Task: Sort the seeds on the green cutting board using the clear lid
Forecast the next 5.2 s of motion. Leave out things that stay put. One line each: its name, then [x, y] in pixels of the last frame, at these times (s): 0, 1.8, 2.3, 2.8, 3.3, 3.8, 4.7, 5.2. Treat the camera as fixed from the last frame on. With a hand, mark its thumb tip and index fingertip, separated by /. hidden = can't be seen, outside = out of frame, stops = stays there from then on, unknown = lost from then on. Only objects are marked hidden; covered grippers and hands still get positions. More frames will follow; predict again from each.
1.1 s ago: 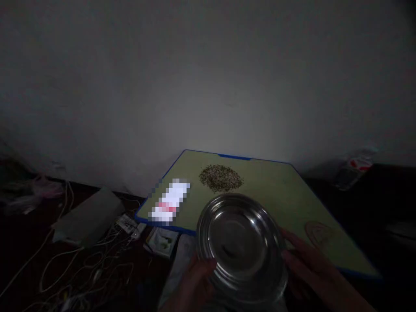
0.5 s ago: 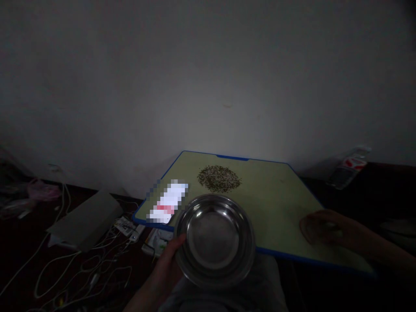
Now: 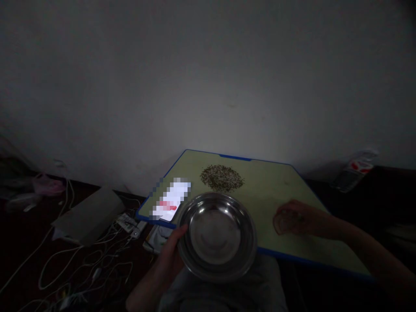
stainless steel bowl: [217, 237] [216, 250] [224, 260] [231, 270] [238, 279] [231, 274] stops
clear pinkish plastic lid: [286, 223] [280, 220] [239, 178] [235, 184] [233, 186] stops
right hand: [293, 231]/[280, 215] [285, 222]/[273, 213] [243, 184]/[241, 173] [240, 187]/[238, 183] [237, 189]/[235, 185] [236, 190]/[234, 186] [236, 193]/[234, 189] [237, 195]/[235, 190]

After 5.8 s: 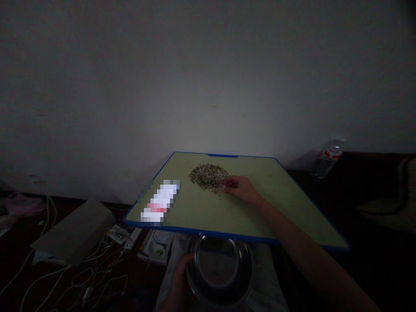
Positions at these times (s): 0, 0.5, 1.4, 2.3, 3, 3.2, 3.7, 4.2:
clear pinkish plastic lid: [221, 185] [220, 187] [220, 190] [221, 192] [241, 205] [238, 213] [227, 223] [231, 203]
right hand: [226, 190]/[224, 186] [225, 192]/[223, 188] [224, 195]/[223, 190] [227, 196]/[226, 192] [245, 207]/[241, 199] [244, 214]/[241, 202] [232, 226]/[226, 213] [236, 207]/[232, 196]

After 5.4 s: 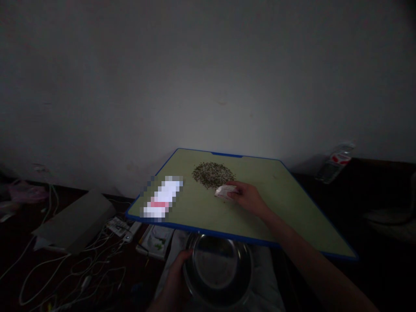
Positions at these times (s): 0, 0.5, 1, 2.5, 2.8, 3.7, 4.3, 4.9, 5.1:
clear pinkish plastic lid: [226, 192] [225, 192] [224, 194] [228, 193] [228, 195] [220, 194] [220, 201] [231, 211] [230, 217]
right hand: [230, 194]/[227, 185] [230, 194]/[227, 185] [230, 197]/[225, 187] [235, 195]/[229, 186] [235, 196]/[230, 187] [225, 197]/[220, 187] [225, 203]/[221, 193] [238, 213]/[234, 202] [238, 220]/[232, 209]

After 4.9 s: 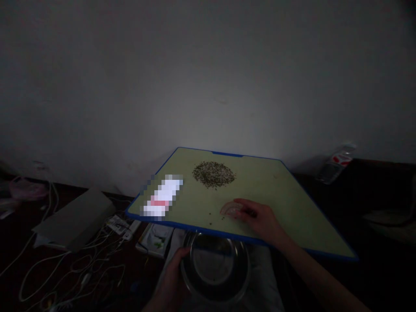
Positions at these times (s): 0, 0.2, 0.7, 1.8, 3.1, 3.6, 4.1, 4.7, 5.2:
stainless steel bowl: [215, 263] [215, 263] [214, 263] [212, 261] [210, 254] [208, 253] [206, 252] [215, 261] [216, 263]
clear pinkish plastic lid: [231, 211] [230, 216] [225, 218] [219, 222] [238, 195] [237, 198] [232, 190] [218, 182] [224, 177]
left hand: [193, 247]/[200, 252] [193, 248]/[200, 252] [192, 246]/[199, 251] [190, 242]/[200, 243] [195, 256]/[202, 252] unknown
right hand: [238, 213]/[234, 202] [238, 220]/[232, 208] [233, 223]/[227, 211] [227, 223]/[220, 212] [245, 198]/[241, 189] [244, 200]/[240, 191] [239, 194]/[240, 192] [222, 185]/[224, 184] [227, 180]/[229, 179]

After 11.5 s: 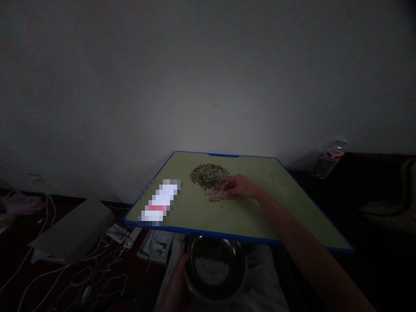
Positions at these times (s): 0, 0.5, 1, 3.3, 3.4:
clear pinkish plastic lid: [218, 194] [218, 195] [224, 194] [226, 204] [227, 205]
right hand: [225, 195]/[225, 192] [225, 197]/[225, 192] [232, 196]/[231, 191] [233, 206]/[235, 205] [235, 206]/[236, 206]

